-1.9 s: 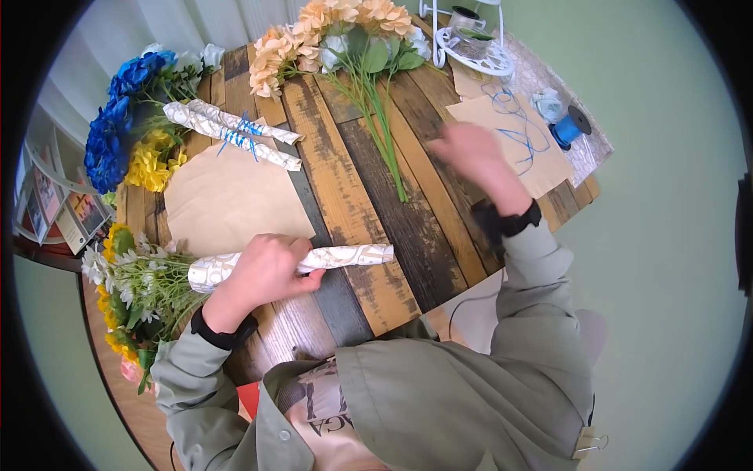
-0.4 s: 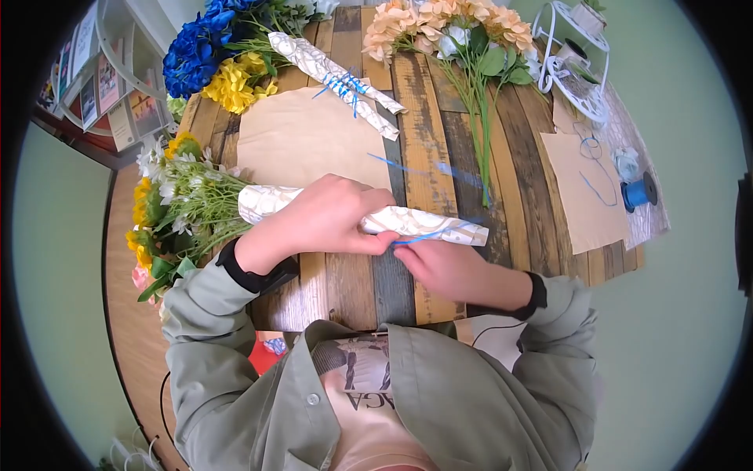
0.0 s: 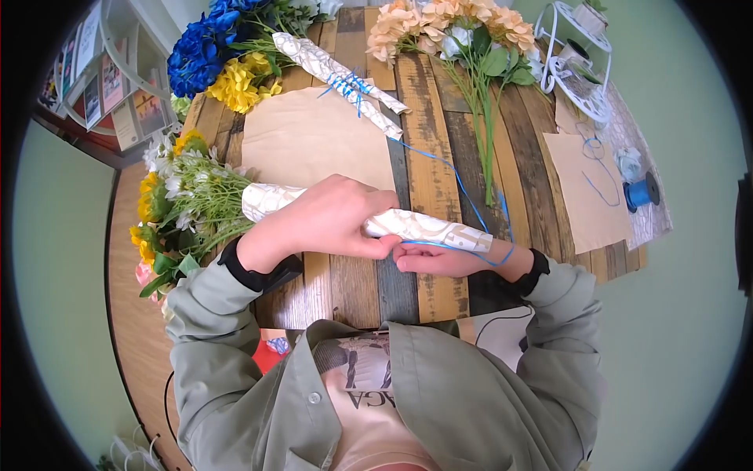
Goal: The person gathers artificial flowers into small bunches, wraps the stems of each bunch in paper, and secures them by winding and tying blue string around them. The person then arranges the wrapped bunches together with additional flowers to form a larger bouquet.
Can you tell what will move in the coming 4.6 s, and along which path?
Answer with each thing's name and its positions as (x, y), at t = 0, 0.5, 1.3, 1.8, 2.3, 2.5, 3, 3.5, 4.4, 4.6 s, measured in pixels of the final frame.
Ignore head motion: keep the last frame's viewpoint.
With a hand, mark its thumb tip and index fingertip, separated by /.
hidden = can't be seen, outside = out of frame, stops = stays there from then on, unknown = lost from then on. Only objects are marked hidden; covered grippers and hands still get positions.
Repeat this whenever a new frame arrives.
paper-wrapped sunflower and daisy bouquet: (260, 203) (266, 202) (265, 203) (262, 204) (245, 192) (247, 196) (268, 208) (262, 204) (259, 194) (258, 186)
piece of blue string: (471, 241) (452, 207) (407, 220) (388, 221) (382, 233) (388, 229) (407, 227) (401, 208) (403, 207) (390, 206)
left hand: (389, 241)/(381, 221) (394, 238)/(384, 217) (397, 247)/(396, 215) (389, 249)/(387, 224) (368, 233)/(388, 212) (382, 236)/(373, 222) (382, 266)/(367, 243) (384, 254)/(366, 234) (386, 233)/(364, 206) (375, 215)/(357, 191)
right hand: (403, 258)/(404, 254) (486, 212)/(488, 212) (405, 237)/(425, 220) (416, 230)/(404, 255) (400, 234)/(409, 255) (402, 233)/(412, 255) (420, 192)/(420, 198) (444, 142)/(443, 141) (446, 179)/(445, 175) (433, 274)/(431, 270)

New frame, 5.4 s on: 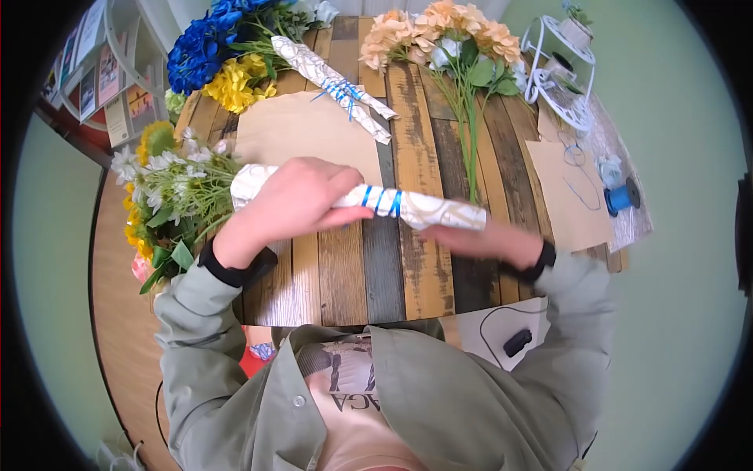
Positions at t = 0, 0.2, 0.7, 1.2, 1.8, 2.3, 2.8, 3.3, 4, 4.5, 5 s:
paper-wrapped sunflower and daisy bouquet: (248, 187) (265, 190) (278, 193) (254, 187) (262, 194) (269, 190) (282, 172) stops
piece of blue string: (382, 201) (388, 220) (392, 242) (388, 222) (365, 223) (373, 225) (380, 226) (390, 219) (385, 217) (366, 206) (378, 239)
left hand: (365, 218)/(346, 193) (370, 228)/(352, 205) (375, 242)/(359, 218) (362, 234)/(344, 208) (363, 229)/(356, 205) (357, 232)/(356, 228) (356, 249)/(358, 241) (361, 254)/(362, 248) (370, 203)/(373, 199) (370, 218)/(365, 215) (361, 229)/(359, 222)
right hand: (426, 236)/(428, 236) (430, 260)/(430, 251) (407, 240)/(411, 232) (377, 220)/(374, 231) (367, 211)/(371, 218) (380, 194)/(367, 197) (371, 178)/(367, 188) (376, 168)/(376, 175) (372, 188)/(366, 180) (386, 230)/(388, 228) (379, 231)/(375, 225)

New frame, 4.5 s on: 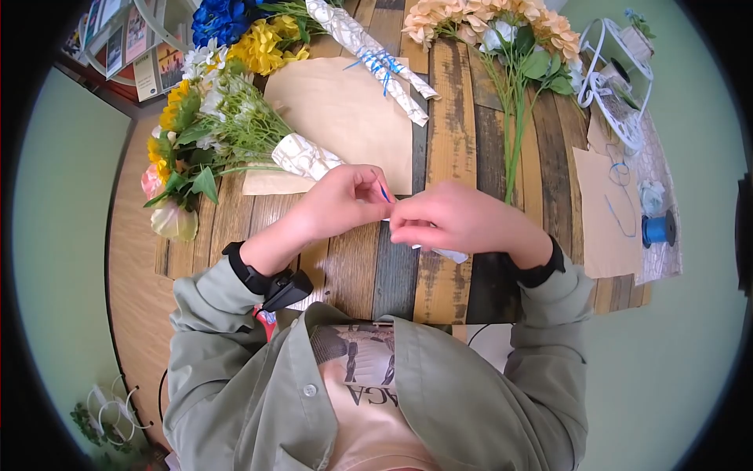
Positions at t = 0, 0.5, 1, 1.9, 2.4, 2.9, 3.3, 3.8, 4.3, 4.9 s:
piece of blue string: (386, 197) (395, 233) (392, 231) (401, 212) (398, 216) (395, 206) (390, 196) (386, 192) (383, 193) (389, 203)
left hand: (389, 209)/(384, 206) (378, 221)/(376, 213) (368, 225)/(362, 217) (358, 254)/(365, 244) (376, 238)/(376, 233) (383, 199)/(377, 191) (379, 195)/(379, 190) (374, 187)/(367, 182) (370, 183)/(360, 173) (376, 191)/(370, 172)
right hand: (403, 228)/(407, 225) (397, 225)/(395, 218) (393, 222)/(397, 216) (406, 153)/(409, 170) (400, 158)/(411, 173) (385, 199)/(388, 200) (397, 185)/(396, 181) (386, 198)/(388, 189) (387, 198)/(393, 192) (388, 193)/(387, 189)

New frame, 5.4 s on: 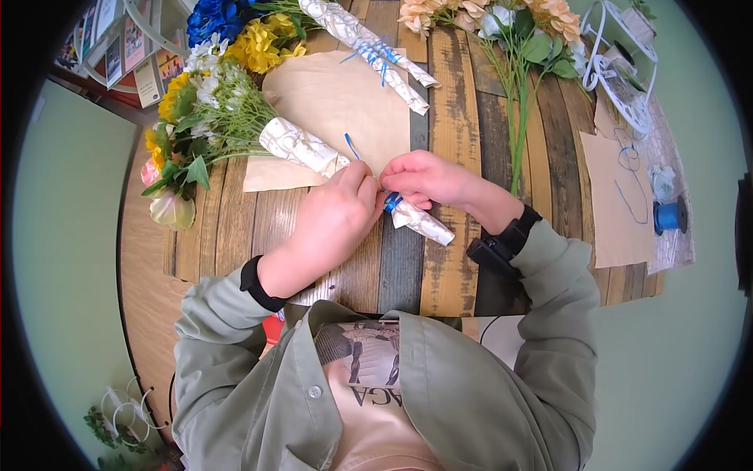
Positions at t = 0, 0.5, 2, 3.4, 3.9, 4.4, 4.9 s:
paper-wrapped sunflower and daisy bouquet: (277, 137) (277, 137) (246, 134) outside stops
piece of blue string: (392, 201) (385, 202) (380, 192) (419, 55) stops
bunch of peach flowers: (514, 51) (514, 51) (514, 51) (511, 41) outside (199, 90) (231, 159)
tan wrapping paper with patterned back: (335, 112) (335, 112) (335, 112) (335, 112) (326, 118) (327, 200) (335, 194)
left hand: (381, 198)/(370, 190) (372, 221)/(361, 218) (310, 260)/(304, 241) (295, 264)/(301, 243) (300, 198)/(301, 164) (311, 304)/(314, 271) (276, 203)/(291, 169)
right hand: (383, 183)/(381, 193) (392, 183)/(392, 179) (380, 210)/(387, 181) (506, 98)/(522, 106) (519, 27)/(507, 21) (290, 155)/(303, 136) (344, 201)/(361, 189)

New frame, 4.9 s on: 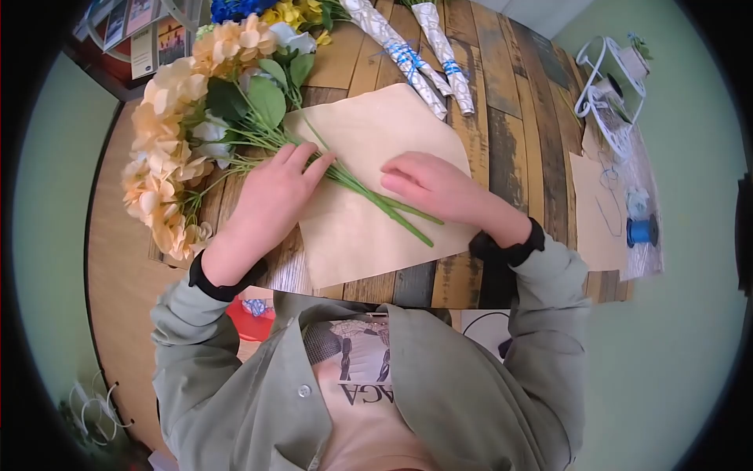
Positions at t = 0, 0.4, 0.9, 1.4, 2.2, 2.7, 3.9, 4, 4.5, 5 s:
bunch of peach flowers: (256, 135) (251, 135) (257, 141) (258, 146) (263, 149) (257, 137) stops
tan wrapping paper with patterned back: (379, 183) (379, 183) (379, 195) (380, 195) (391, 186) (400, 180) (400, 173) (400, 172) (395, 177) (407, 181)
left hand: (304, 187)/(327, 154) (318, 253)/(321, 229) (339, 296)/(356, 261) (346, 287)/(356, 248) (298, 257)/(302, 243) (306, 178)/(315, 169) (345, 190)/(360, 166) (348, 211)/(364, 187) (345, 206)/(355, 196) (347, 209)/(357, 196)
right hand: (383, 192)/(391, 183) (418, 226)/(414, 212) (416, 233)/(410, 220) (416, 246)/(411, 234) (434, 281)/(432, 276) (447, 258)/(448, 257) (404, 239)/(402, 225) (405, 238)/(401, 223) (418, 206)/(425, 185) (466, 157)/(472, 157)

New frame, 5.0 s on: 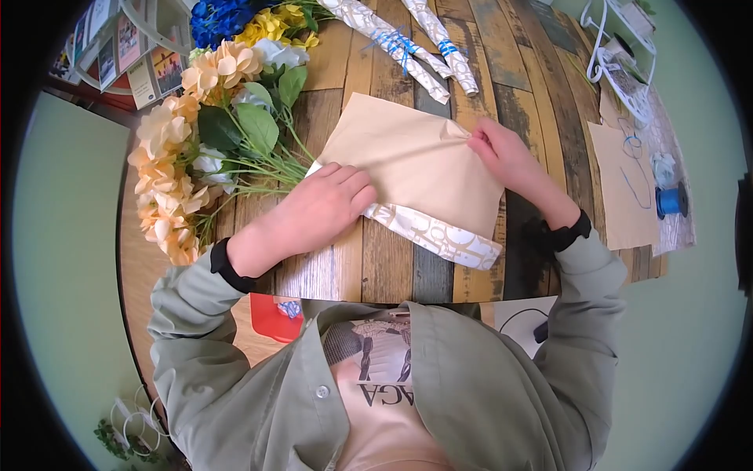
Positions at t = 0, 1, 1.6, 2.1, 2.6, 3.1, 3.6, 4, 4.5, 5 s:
tan wrapping paper with patterned back: (414, 174) (418, 162) (420, 156) (428, 167) (424, 184) (428, 176) (367, 233) (384, 269) (382, 260) (388, 224)
left hand: (353, 212)/(359, 199) (354, 188)/(355, 180) (361, 189)/(362, 180) (364, 195)/(363, 188) (365, 215)/(362, 203) (373, 225)/(372, 212) (255, 181)/(260, 170) (342, 228)/(360, 202) (341, 219)/(354, 197) (341, 199)/(351, 180)
right hand: (472, 141)/(480, 140) (434, 228)/(434, 219) (456, 220)/(443, 190) (516, 148)/(524, 129) (437, 140)/(454, 135) (441, 130)/(464, 133) (428, 293)/(428, 280) (415, 243)/(427, 226) (416, 251)/(428, 228) (436, 229)/(438, 216)

